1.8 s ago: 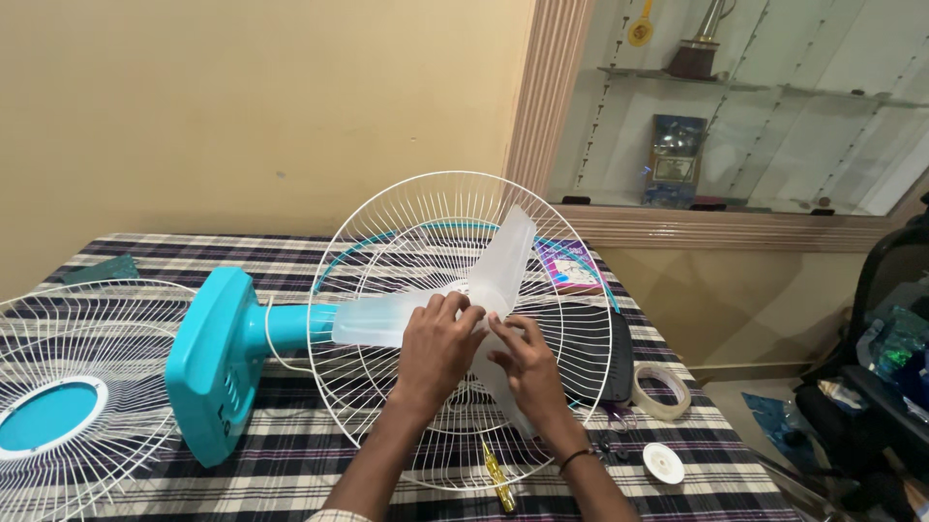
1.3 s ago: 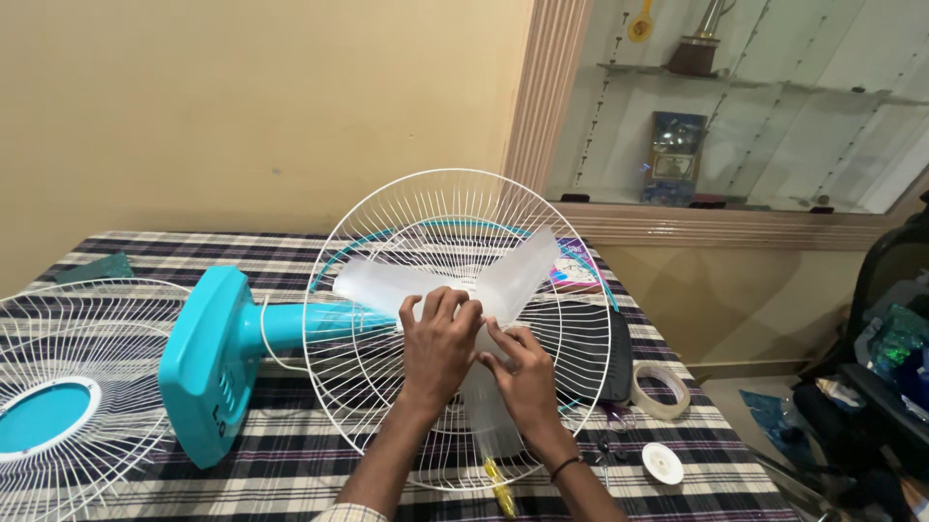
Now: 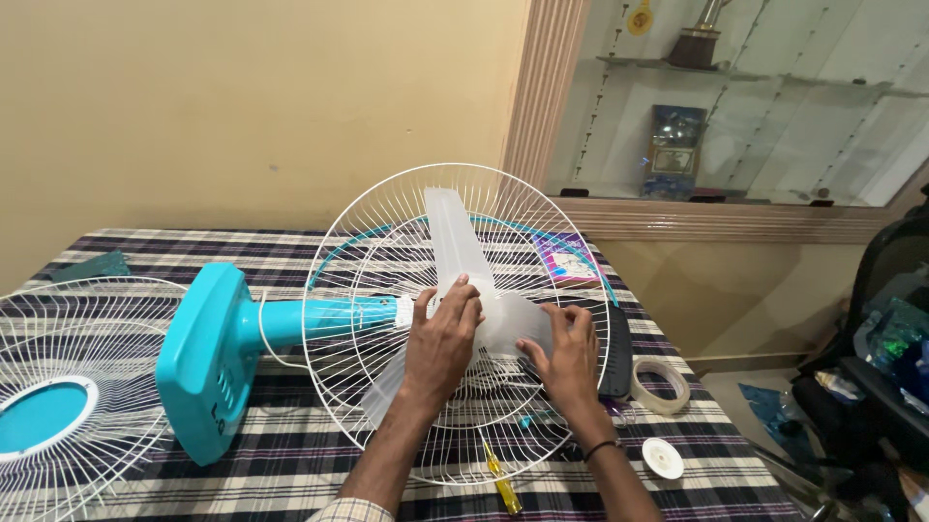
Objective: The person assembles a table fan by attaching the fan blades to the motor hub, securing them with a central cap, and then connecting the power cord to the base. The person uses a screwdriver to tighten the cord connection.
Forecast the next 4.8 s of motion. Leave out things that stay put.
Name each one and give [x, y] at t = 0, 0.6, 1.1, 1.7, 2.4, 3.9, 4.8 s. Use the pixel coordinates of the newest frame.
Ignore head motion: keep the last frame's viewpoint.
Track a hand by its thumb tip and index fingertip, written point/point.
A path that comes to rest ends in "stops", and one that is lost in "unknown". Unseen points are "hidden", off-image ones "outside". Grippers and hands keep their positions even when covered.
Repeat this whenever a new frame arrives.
round white blade cap: [662, 458] [662, 458] [662, 458] [662, 458] [645, 421] [503, 317] [502, 325]
left hand: [478, 315]/[474, 306] [490, 334]/[480, 302] [510, 339]/[500, 306] [647, 404]/[640, 395] [638, 437]/[638, 399] [495, 305]/[501, 310] [486, 338]/[489, 320]
right hand: [518, 343]/[545, 306] [528, 353]/[554, 307] [582, 393]/[590, 363] [665, 405]/[661, 392] [674, 405]/[668, 398] [518, 318]/[519, 304] [518, 331]/[502, 323]

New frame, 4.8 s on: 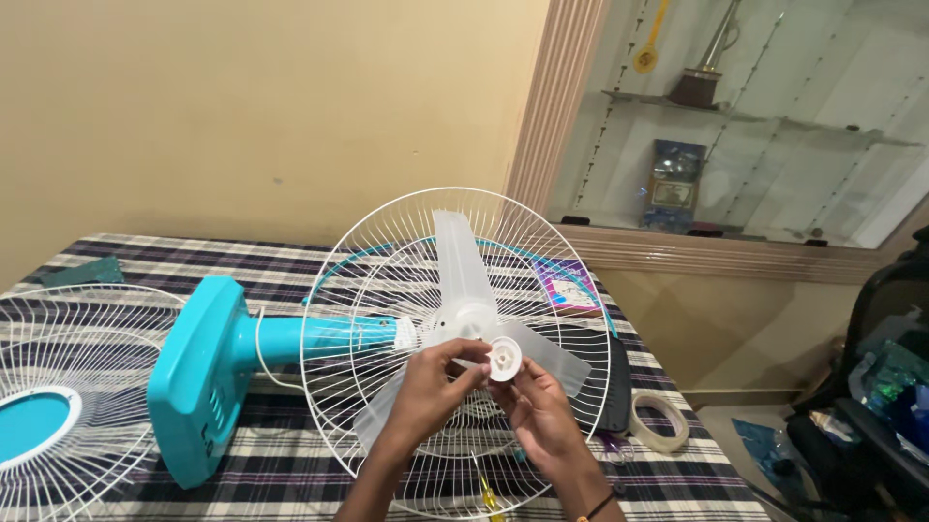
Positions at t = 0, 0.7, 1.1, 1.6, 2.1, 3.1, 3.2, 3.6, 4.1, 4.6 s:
round white blade cap: [502, 358] [484, 336] stops
left hand: [485, 372]/[489, 352] [469, 366]/[438, 325] [465, 366]/[438, 326] [463, 360]/[440, 326] [463, 357]/[443, 328] [463, 356]/[452, 338] [464, 357]/[452, 338] [466, 362]/[460, 331] stops
right hand: [518, 365]/[502, 356] [484, 353]/[497, 335] [474, 357]/[486, 335] [474, 354]/[486, 332] [478, 357]/[482, 330] [478, 359]/[487, 332] [478, 357]/[499, 324] [480, 358]/[519, 318] [483, 356]/[520, 314] [508, 348]/[536, 318]

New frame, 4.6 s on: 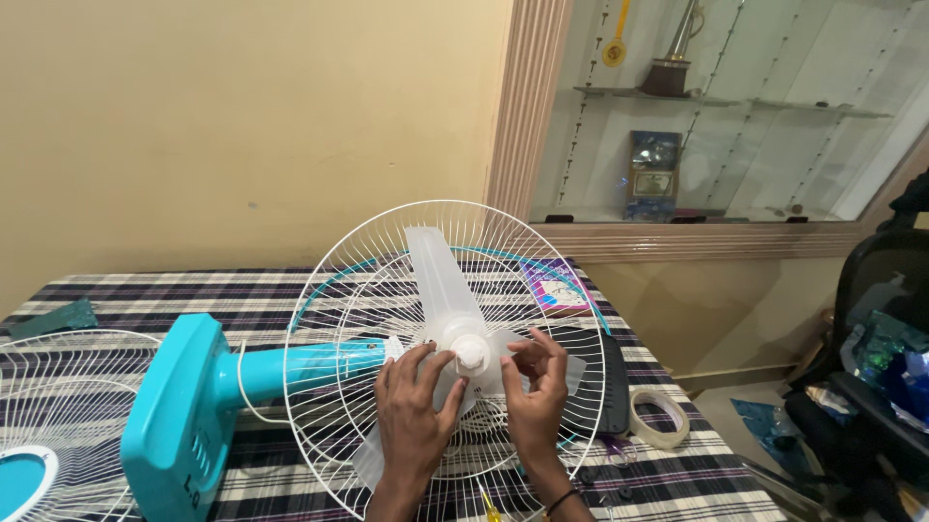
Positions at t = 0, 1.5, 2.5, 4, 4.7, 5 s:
right hand: [503, 362]/[530, 329] [471, 372]/[482, 354] [479, 369]/[489, 339] [460, 367]/[472, 345] [478, 374]/[471, 321] [478, 359]/[492, 332]

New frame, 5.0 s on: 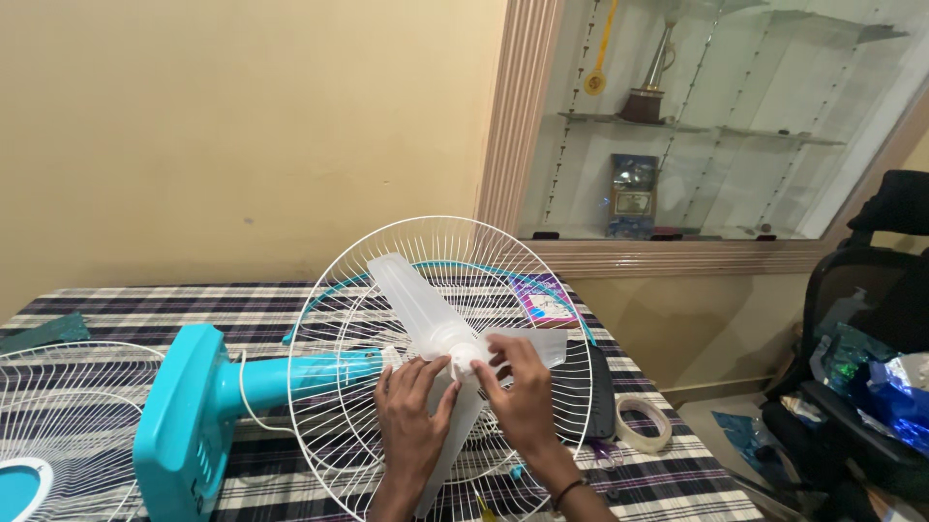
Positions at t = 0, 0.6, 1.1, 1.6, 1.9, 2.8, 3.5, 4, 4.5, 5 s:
left hand: [457, 386]/[445, 359] [450, 389]/[433, 350] [450, 389]/[448, 358] [448, 389]/[442, 358] [446, 387]/[431, 350] [447, 388]/[419, 343] stops
right hand: [472, 364]/[485, 339] [471, 380]/[460, 341] [481, 353]/[498, 324] [464, 372]/[459, 349] [471, 376]/[467, 324] [462, 378]/[451, 358] [456, 365]/[470, 349] [468, 381]/[457, 359] [465, 360]/[473, 348] [474, 381]/[457, 361]

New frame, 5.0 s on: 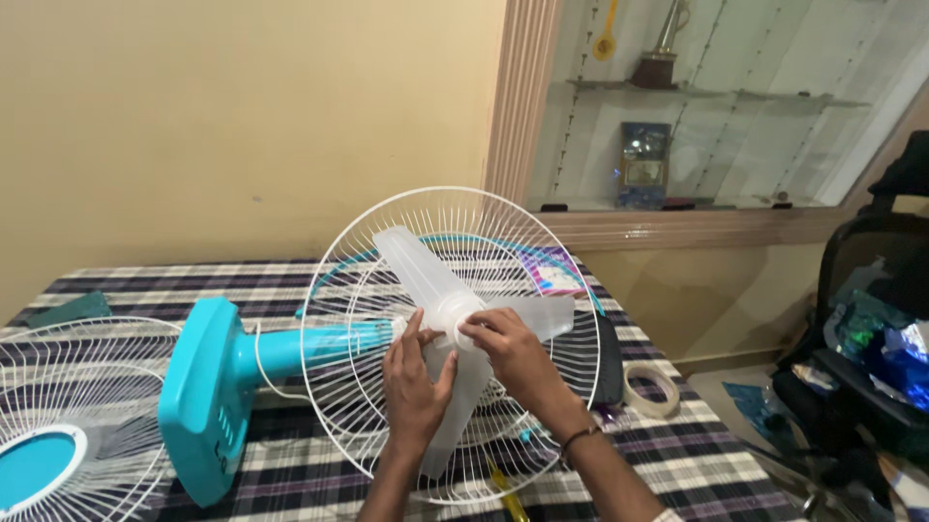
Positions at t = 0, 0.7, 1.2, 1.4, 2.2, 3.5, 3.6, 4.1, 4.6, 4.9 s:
right hand: [478, 346]/[461, 327] [474, 323]/[488, 312] [483, 346]/[470, 319] [483, 345]/[469, 319] [461, 335]/[471, 319] [468, 341]/[466, 317] [471, 339]/[464, 318] [475, 327]/[478, 288] [462, 333]/[468, 317] [485, 350]/[460, 327]

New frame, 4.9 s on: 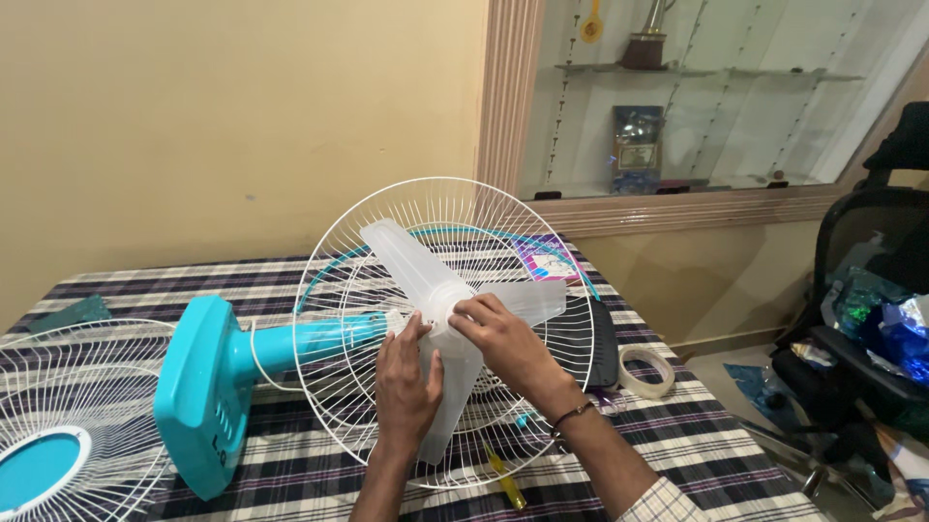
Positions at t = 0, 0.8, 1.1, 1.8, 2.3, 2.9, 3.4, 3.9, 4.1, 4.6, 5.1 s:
right hand: [477, 340]/[452, 319] [468, 332]/[454, 312] [466, 339]/[455, 307] [468, 329]/[456, 308] [494, 304]/[491, 285] [466, 330]/[460, 312] [499, 306]/[500, 287] [459, 328]/[467, 310] [479, 336]/[457, 312] [488, 297]/[494, 289] [459, 324]/[474, 317]

